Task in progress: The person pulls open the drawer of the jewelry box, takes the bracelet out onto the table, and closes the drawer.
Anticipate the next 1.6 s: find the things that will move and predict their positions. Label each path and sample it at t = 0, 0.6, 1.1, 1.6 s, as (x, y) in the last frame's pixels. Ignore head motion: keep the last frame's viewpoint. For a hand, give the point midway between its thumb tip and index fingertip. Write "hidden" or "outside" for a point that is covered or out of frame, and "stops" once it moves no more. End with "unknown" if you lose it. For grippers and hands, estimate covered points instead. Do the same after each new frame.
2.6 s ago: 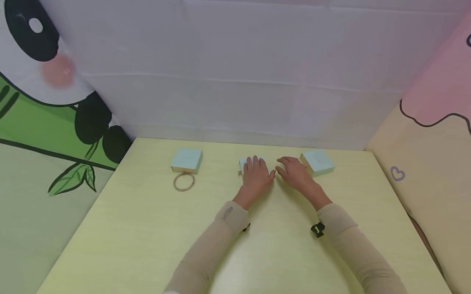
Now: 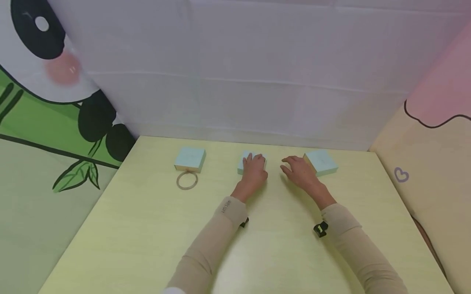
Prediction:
left hand: (257, 166) (249, 171) (246, 171) (245, 164)
right hand: (275, 164) (274, 166) (272, 167) (265, 165)

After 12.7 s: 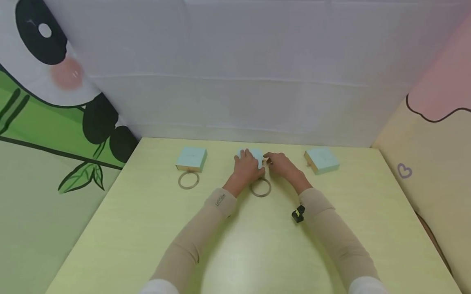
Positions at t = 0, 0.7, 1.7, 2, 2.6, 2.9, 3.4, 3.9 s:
light blue jewelry box: (252, 160) (248, 162) (240, 157) stops
thin bangle bracelet: (261, 187) (260, 187) (240, 177) stops
left hand: (251, 165) (254, 170) (240, 161) (241, 161) (262, 163) (282, 166) (305, 168) (314, 164)
right hand: (260, 159) (267, 164) (268, 167) (267, 167) (297, 155) (319, 158) (333, 162) (334, 164)

